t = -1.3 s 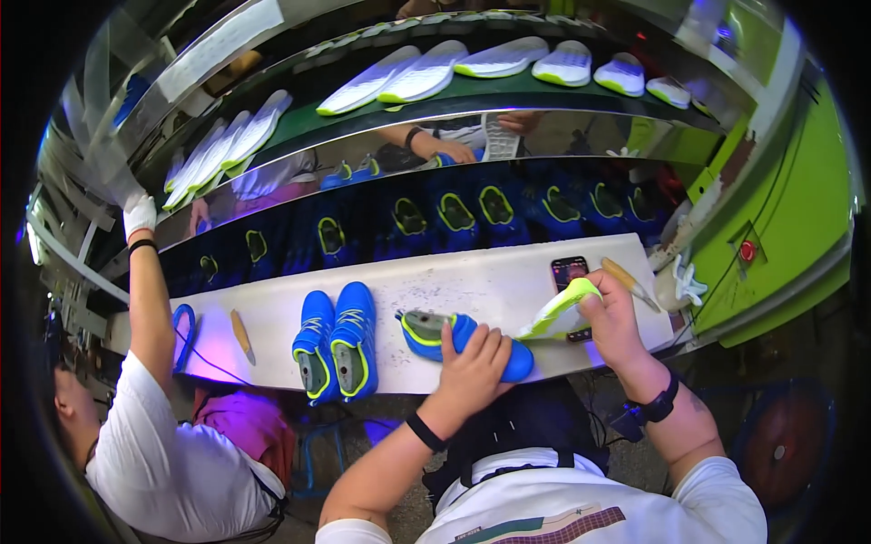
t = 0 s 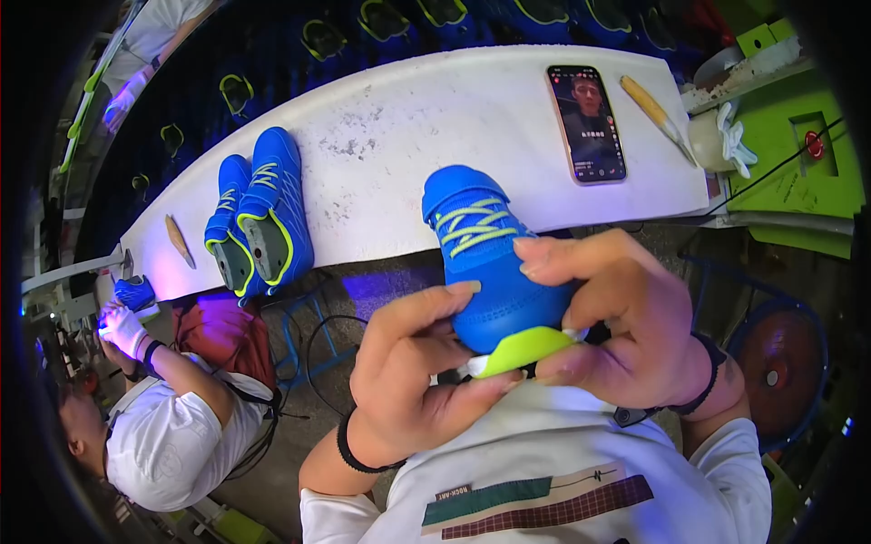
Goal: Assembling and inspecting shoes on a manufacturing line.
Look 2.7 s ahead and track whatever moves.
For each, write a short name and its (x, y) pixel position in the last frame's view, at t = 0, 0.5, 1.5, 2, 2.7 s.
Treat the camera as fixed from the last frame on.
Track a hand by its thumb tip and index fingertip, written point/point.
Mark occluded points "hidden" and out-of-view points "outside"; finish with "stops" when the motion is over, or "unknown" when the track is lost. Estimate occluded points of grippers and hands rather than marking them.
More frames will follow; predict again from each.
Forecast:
blue shoe upper with lime laces: (487, 262) (504, 231) (554, 166) (425, 273) (445, 264)
white and lime green shoe sole: (520, 352) (561, 315) (596, 214) (455, 318) (469, 354)
left hand: (516, 369)/(460, 351) (548, 337)/(493, 331) (573, 245)/(556, 212) (465, 359)/(389, 305) (479, 388)/(427, 328)
right hand: (532, 388)/(578, 322) (568, 330)/(559, 232) (615, 198)/(630, 143) (472, 315)/(481, 256) (479, 328)/(500, 313)

